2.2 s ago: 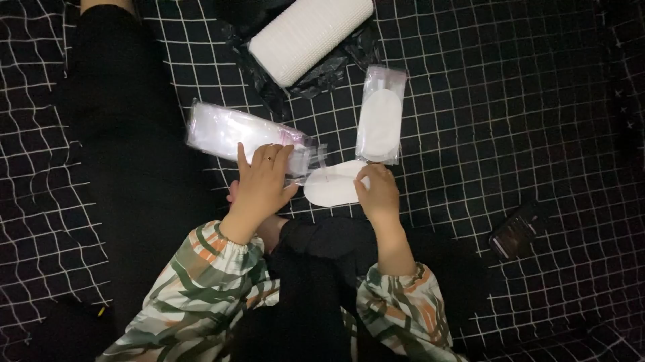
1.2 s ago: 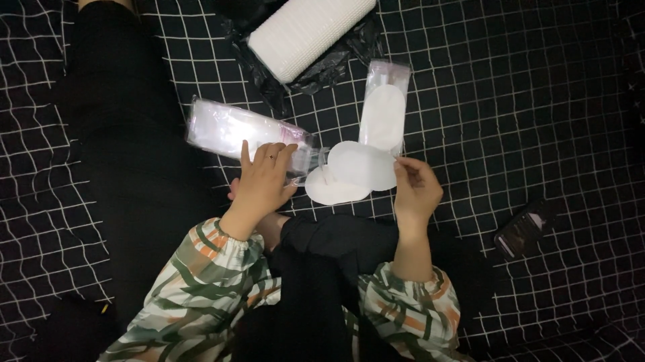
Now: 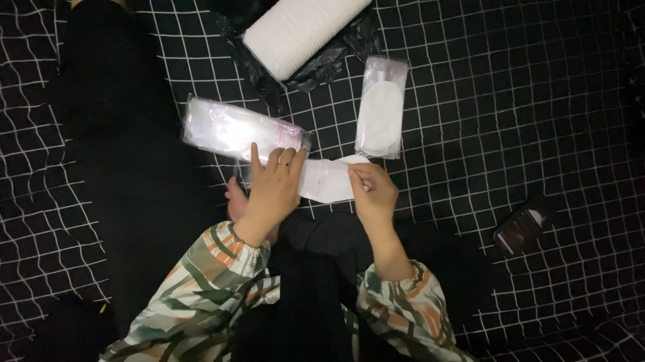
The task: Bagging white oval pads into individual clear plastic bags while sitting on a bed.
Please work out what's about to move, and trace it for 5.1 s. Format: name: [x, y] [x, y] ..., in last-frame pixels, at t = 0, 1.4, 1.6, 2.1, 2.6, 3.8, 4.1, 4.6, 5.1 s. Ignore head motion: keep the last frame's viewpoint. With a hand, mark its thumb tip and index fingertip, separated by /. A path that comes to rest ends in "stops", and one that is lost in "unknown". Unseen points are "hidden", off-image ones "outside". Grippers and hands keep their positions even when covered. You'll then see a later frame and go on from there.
white oval pad: [328, 180] [329, 168] [331, 164] [330, 149] [331, 160] [310, 156] [307, 160] [315, 157] [325, 145]
clear plastic bag: [294, 176] [302, 155] [309, 153] [309, 146] [310, 154] [295, 145] [297, 151] [306, 148] [315, 133]
left hand: [290, 190]/[301, 151] [248, 137]/[255, 123] [259, 139]/[272, 124] [260, 143]/[268, 129] [263, 145]/[272, 131] [266, 122]/[276, 123] [289, 137]/[279, 117] [313, 163]/[295, 115] [310, 145]/[295, 122]
right hand: [349, 173]/[351, 167] [344, 172]/[354, 162] [347, 171]/[353, 163] [358, 167]/[361, 163] [363, 162]/[366, 160] [335, 180]/[340, 176] [332, 181]/[336, 179] [340, 178]/[343, 175] [354, 169]/[360, 168]

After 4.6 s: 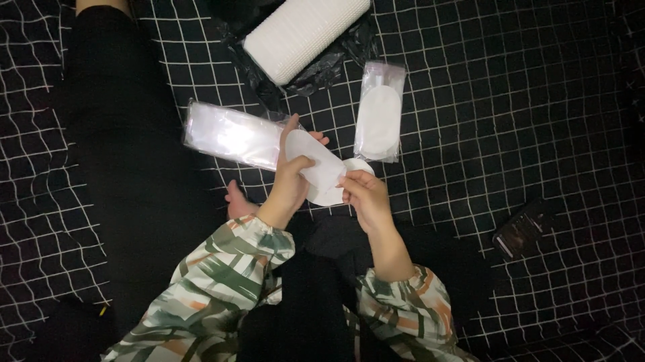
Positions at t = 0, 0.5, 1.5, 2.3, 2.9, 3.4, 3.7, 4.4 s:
white oval pad: [314, 159] [325, 147] [340, 164] [336, 150] [328, 150] [322, 147] [318, 150] [316, 151]
clear plastic bag: [305, 150] [315, 135] [328, 144] [322, 128] [313, 131] [311, 133] [309, 139] [307, 141]
left hand: [313, 165]/[295, 117] [310, 147]/[295, 124] [332, 164]/[329, 147] [315, 159]/[286, 138] [351, 179]/[352, 162] [345, 181]/[353, 161] [341, 182]/[346, 162] [336, 180]/[345, 161]
right hand: [340, 180]/[342, 177] [353, 171]/[359, 170] [358, 163]/[356, 168] [356, 170]/[361, 173] [355, 174]/[358, 173] [351, 174]/[353, 173] [344, 174]/[350, 173] [341, 174]/[349, 174]

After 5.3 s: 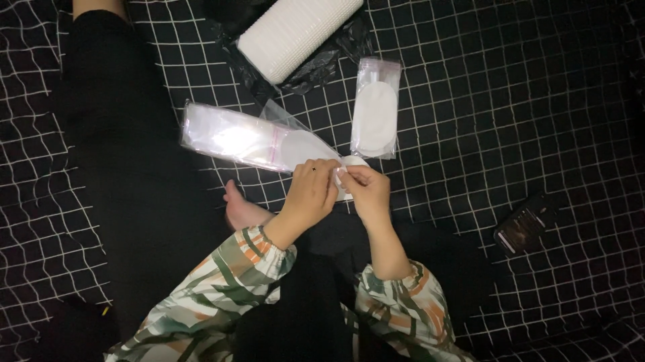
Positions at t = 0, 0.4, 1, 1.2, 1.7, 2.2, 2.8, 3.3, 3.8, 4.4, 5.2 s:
white oval pad: [308, 152] [309, 155] [315, 151] [311, 156] [305, 162] [305, 158] [315, 164] [308, 166] [310, 169] [313, 158] [309, 156]
clear plastic bag: [299, 142] [299, 144] [305, 141] [301, 146] [294, 156] [296, 151] [306, 160] [298, 161] [300, 164] [303, 147] [299, 143]
left hand: [331, 181]/[339, 165] [336, 186]/[345, 174] [341, 185]/[347, 178] [345, 186]/[354, 178] [348, 188]/[354, 180] [345, 184]/[350, 182] [346, 194]/[353, 177] [269, 145]/[275, 137] [283, 156]/[275, 132] [321, 141]/[306, 126] [304, 140]/[317, 123]
right hand: [337, 172]/[341, 170] [341, 175]/[341, 171] [346, 172]/[350, 170] [350, 179]/[349, 173] [350, 182]/[341, 170] [348, 179]/[340, 178] [353, 173]/[351, 166] [337, 173]/[341, 169] [341, 173]/[348, 174] [326, 176]/[333, 185] [335, 173]/[337, 181]

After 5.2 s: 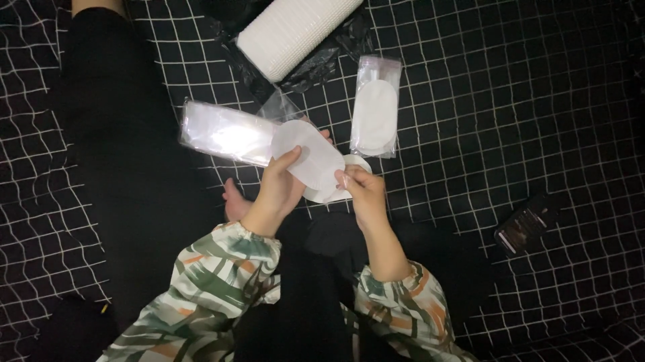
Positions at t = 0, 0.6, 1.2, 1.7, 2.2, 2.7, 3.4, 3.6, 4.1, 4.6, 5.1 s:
white oval pad: [308, 155] [308, 150] [320, 150] [342, 135] [339, 135] [336, 140] [337, 138] [341, 137] [312, 155] [309, 158] [300, 162]
clear plastic bag: [298, 142] [298, 136] [313, 137] [337, 121] [330, 121] [329, 129] [330, 129] [332, 128] [308, 151] [307, 154] [301, 162]
left hand: [303, 139]/[317, 121] [308, 134]/[324, 124] [329, 146]/[346, 125] [334, 158]/[284, 115] [355, 177]/[351, 174] [360, 189]/[360, 186] [369, 202]/[369, 192] [338, 177]/[328, 163] [281, 128]/[286, 123] [290, 145]/[290, 134] [283, 142]/[279, 127]
right hand: [335, 172]/[337, 180] [326, 177]/[326, 181] [330, 172]/[331, 179] [351, 163]/[352, 168] [350, 161]/[349, 168] [352, 165]/[345, 170] [357, 166]/[354, 175] [355, 158]/[351, 166] [325, 178]/[332, 187] [328, 175]/[333, 188] [324, 180]/[320, 172]

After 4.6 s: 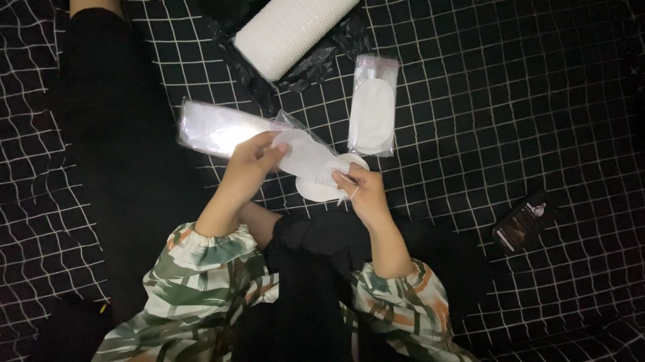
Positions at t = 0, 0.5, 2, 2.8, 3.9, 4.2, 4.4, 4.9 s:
white oval pad: [307, 158] [298, 162] [301, 153] [315, 170] [371, 110] [373, 112] [372, 115] [368, 112]
clear plastic bag: [305, 154] [299, 162] [305, 153] [318, 171] [371, 100] [373, 102] [372, 104] [368, 104]
left hand: [288, 145]/[288, 134] [281, 142]/[277, 127] [284, 157]/[272, 122] [299, 163]/[293, 129] [361, 138]/[350, 119] [346, 126]/[338, 101] [379, 131]/[379, 99] [387, 135]/[392, 105]
right hand: [327, 175]/[331, 188] [323, 180]/[318, 172] [381, 153]/[373, 146] [350, 165]/[353, 155] [413, 161]/[442, 141] [409, 158]/[437, 139] [411, 157]/[437, 139] [408, 159]/[431, 138]

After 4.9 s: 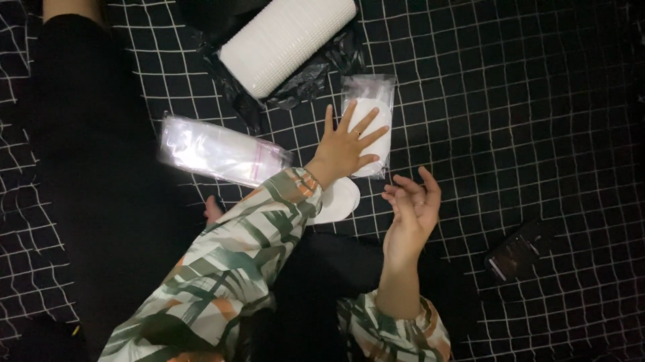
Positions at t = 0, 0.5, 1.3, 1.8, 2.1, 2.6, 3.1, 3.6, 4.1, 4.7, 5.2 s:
clear plastic bag: hidden hidden hidden [230, 147] [230, 147] [230, 147] [230, 147] [230, 147] [226, 156] [231, 150] [245, 154]
left hand: [379, 158]/[387, 127] [356, 122]/[345, 96] [348, 121]/[340, 112] [247, 192]/[253, 183] [256, 210]/[266, 199] [254, 222]/[266, 211] [266, 178]/[269, 175] [254, 165]/[236, 148] [257, 176]/[249, 180] [256, 168]/[248, 175] [253, 168]/[246, 176]
right hand: [399, 191]/[424, 170] [408, 163]/[414, 151] [380, 154]/[394, 129] [412, 145]/[418, 132] [387, 144]/[389, 135] [304, 199]/[302, 183] [273, 190]/[282, 179] [291, 163]/[296, 154] [265, 162]/[280, 146] [276, 167]/[284, 133] [285, 171]/[306, 137]

